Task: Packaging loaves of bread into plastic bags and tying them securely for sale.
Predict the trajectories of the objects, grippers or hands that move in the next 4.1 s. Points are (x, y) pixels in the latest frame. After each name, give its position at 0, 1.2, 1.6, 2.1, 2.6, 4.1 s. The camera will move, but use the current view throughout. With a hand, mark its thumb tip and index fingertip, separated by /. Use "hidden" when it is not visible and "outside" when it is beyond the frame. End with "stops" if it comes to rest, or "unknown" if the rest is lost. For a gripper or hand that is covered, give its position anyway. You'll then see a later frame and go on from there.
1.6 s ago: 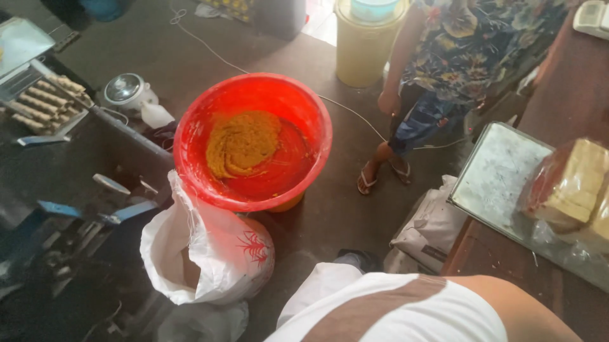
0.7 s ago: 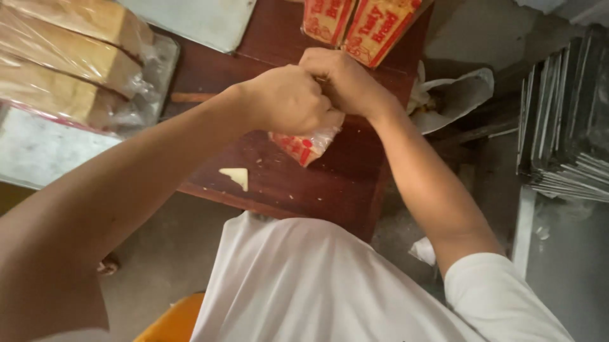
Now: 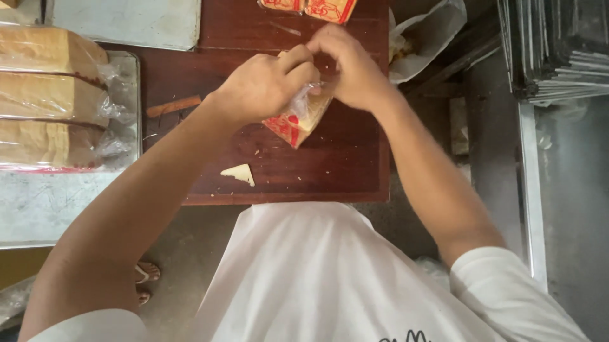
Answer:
bread loaf in red-printed plastic bag: (300, 114) (301, 111) (310, 99) (308, 106) (307, 106) (309, 113)
left hand: (300, 87)/(307, 75) (313, 79)/(309, 58) (306, 62)/(307, 50) (298, 67)/(302, 55) (317, 80)/(303, 71) (320, 87)/(312, 26)
right hand: (304, 84)/(312, 57) (321, 81)/(328, 80) (299, 114)/(305, 108) (320, 74)/(329, 75) (324, 74)/(326, 66) (321, 87)/(332, 81)

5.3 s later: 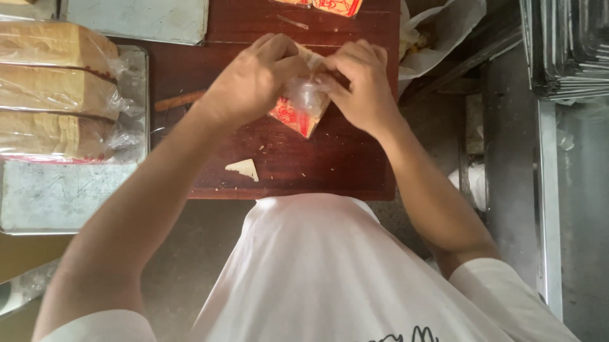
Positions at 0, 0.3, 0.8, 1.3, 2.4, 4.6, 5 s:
bread loaf in red-printed plastic bag: (302, 101) (301, 108) (297, 107) (296, 111) (296, 110) (302, 116) (310, 111)
left hand: (290, 76)/(303, 66) (295, 86)/(305, 82) (298, 86)/(271, 47) (291, 92)/(308, 72) (300, 80)/(306, 62) (317, 84)/(305, 66) (327, 82)/(319, 77)
right hand: (320, 75)/(326, 69) (308, 67)/(312, 64) (310, 98)/(304, 77) (307, 110)/(312, 101) (310, 99)/(313, 93) unknown

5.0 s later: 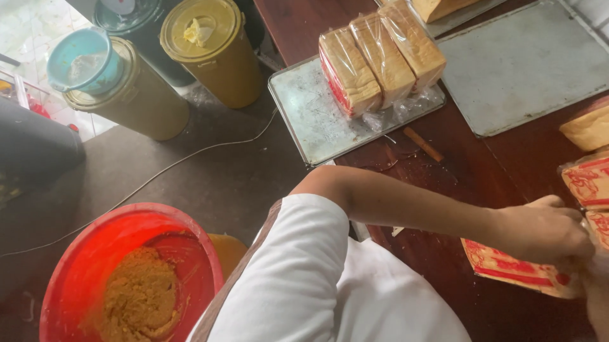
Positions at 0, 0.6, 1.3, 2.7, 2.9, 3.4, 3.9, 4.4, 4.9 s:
bread loaf in red-printed plastic bag: (521, 266) (553, 276) (558, 272) (562, 275) (557, 270) (561, 264) (566, 280) (559, 279) (545, 285)
left hand: (571, 276)/(568, 265) (567, 277)/(594, 263) (571, 269)/(594, 251) (602, 268)/outside (604, 260)/outside outside/(580, 239) (583, 277)/outside (583, 269)/outside (583, 288)/outside

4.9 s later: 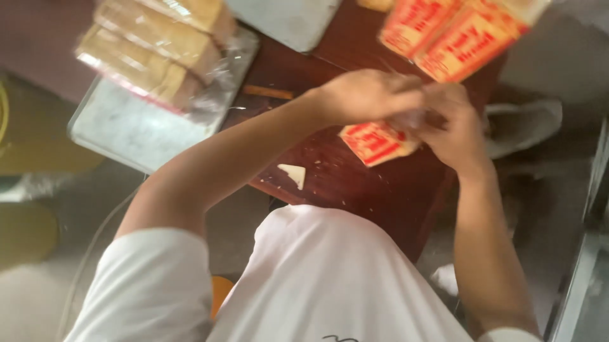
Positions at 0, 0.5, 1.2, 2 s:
bread loaf in red-printed plastic bag: (381, 139) (368, 136) (399, 115) (105, 180)
left hand: (399, 119)/(423, 99) (403, 120)/(434, 97) (320, 134)/(322, 123) (138, 192)/(124, 163)
right hand: (407, 129)/(414, 102) (420, 116)/(426, 103) (452, 89)/(468, 92) (238, 156)/(236, 146)

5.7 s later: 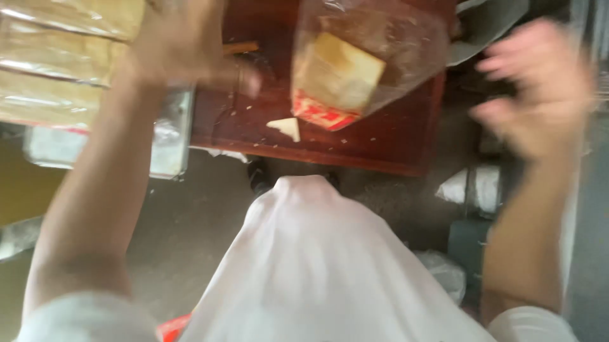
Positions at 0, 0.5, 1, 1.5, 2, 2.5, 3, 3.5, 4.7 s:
bread loaf in red-printed plastic bag: (335, 81) (329, 98) (350, 110) (350, 110) (350, 110) (350, 110) (350, 110) (335, 102) (353, 124)
thin twist tie: hidden hidden hidden hidden hidden (245, 171) (323, 192) hidden (359, 108)
right hand: (469, 113)/(508, 47) (325, 140)/(365, 75) (364, 159)/(424, 115) (359, 182)/(372, 160) (329, 200)/(328, 197) (264, 170)/(267, 168) (339, 191)/(341, 187) (366, 122)/(369, 112) (383, 103)/(381, 99)

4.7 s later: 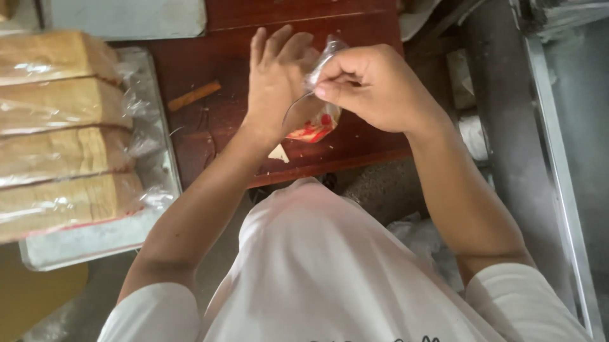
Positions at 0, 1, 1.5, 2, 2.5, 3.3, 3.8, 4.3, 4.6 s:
bread loaf in red-printed plastic bag: (316, 112) (291, 110) (289, 103) (290, 98) (290, 101) (292, 96) (287, 102) (280, 96) (288, 104)
left hand: (332, 92)/(320, 51) (302, 80)/(302, 70) (291, 77)/(301, 42) (292, 56)/(297, 37) (295, 60)/(295, 34) (300, 51)/(294, 41) (297, 50)/(288, 45) (300, 42)/(284, 48) (308, 58)/(298, 36)
right hand: (319, 86)/(317, 83) (298, 57)/(294, 50) (306, 68)/(317, 61) (277, 112)/(292, 99) (314, 61)/(317, 55) (308, 64)/(311, 52) (310, 72)/(314, 68) (288, 97)/(293, 89) (311, 69)/(316, 52)

